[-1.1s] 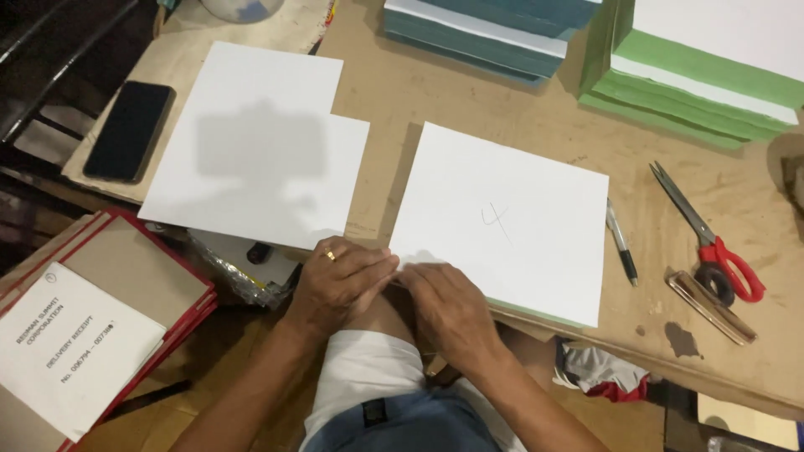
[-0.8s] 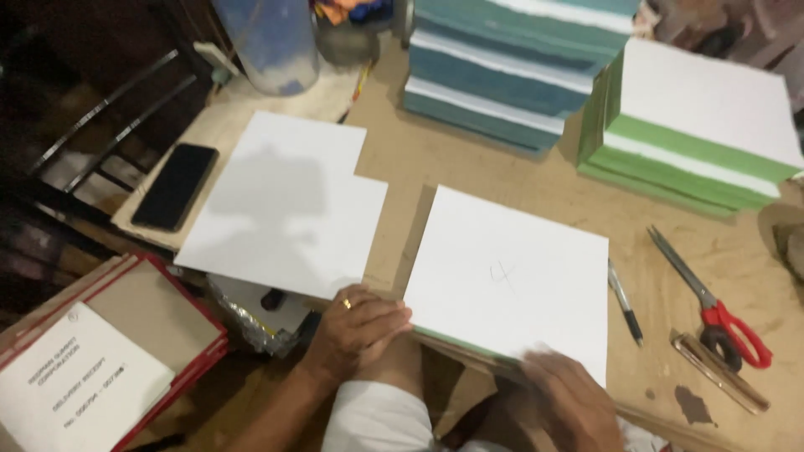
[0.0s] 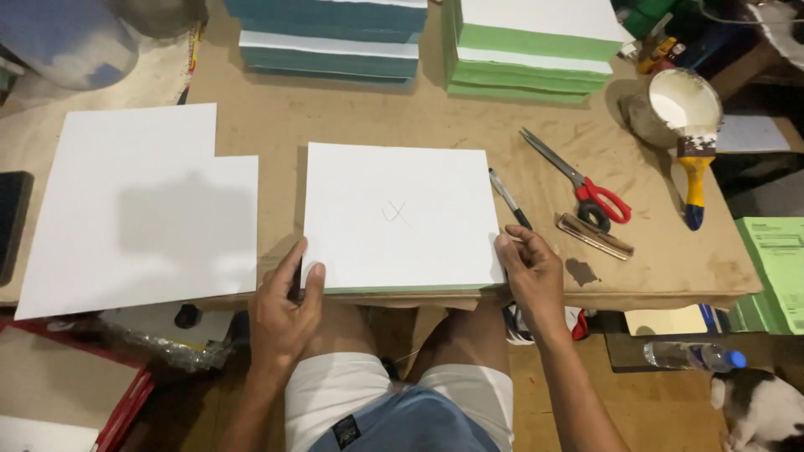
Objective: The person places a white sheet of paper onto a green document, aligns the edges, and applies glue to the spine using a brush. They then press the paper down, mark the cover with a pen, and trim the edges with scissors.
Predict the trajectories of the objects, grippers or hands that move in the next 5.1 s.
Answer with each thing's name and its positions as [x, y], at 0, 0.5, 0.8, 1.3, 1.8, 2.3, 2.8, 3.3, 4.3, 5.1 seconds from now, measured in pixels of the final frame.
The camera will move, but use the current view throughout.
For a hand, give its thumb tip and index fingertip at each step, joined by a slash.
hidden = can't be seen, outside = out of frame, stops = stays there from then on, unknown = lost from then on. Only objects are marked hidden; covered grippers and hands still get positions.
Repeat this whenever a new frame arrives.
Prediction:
green document pad with white cover: [401, 218] [392, 255] [398, 251] [404, 236] [414, 207] [384, 239] [381, 240] [363, 248] [437, 285] [429, 282]
scissors with red and black handles: [579, 182] [579, 182] [579, 182] [599, 174] [708, 234] [585, 358] [523, 368] [509, 387] [494, 447] [498, 441]
left hand: [320, 271]/[305, 241] [293, 287]/[285, 257] [404, 332]/[424, 314] [410, 287]/[437, 279] [352, 188]/[331, 175] [340, 230]/[281, 204] [331, 338]/[346, 320] [349, 341]/[344, 332] [490, 370]/[474, 339] [480, 373]/[467, 343]
right hand: [501, 239]/[502, 231] [499, 303]/[503, 288] [609, 218]/[607, 212] [613, 204]/[609, 178] [686, 280]/[685, 260] [579, 407]/[555, 386] [502, 408]/[497, 405] [481, 414]/[471, 430] outside outside

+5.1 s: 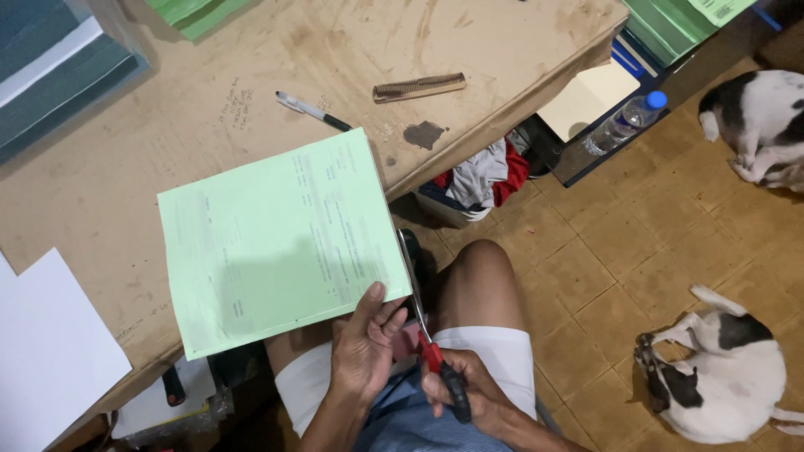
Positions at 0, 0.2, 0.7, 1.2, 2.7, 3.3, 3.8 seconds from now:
green document pad with white cover: [281, 244] [282, 244] [284, 245] [283, 244] [294, 285] [303, 312] [298, 307]
left hand: [382, 290]/[369, 268] [383, 289]/[384, 285] [383, 286]/[384, 284] [324, 291]/[331, 284] [335, 326]/[333, 312] [339, 351]/[341, 334] [339, 354]/[356, 344]
right hand: [423, 379]/[428, 392] [420, 380]/[432, 392] [417, 382]/[436, 392] [436, 392]/[455, 416] [456, 388]/[426, 366] [417, 383]/[428, 380] [419, 383]/[438, 394]

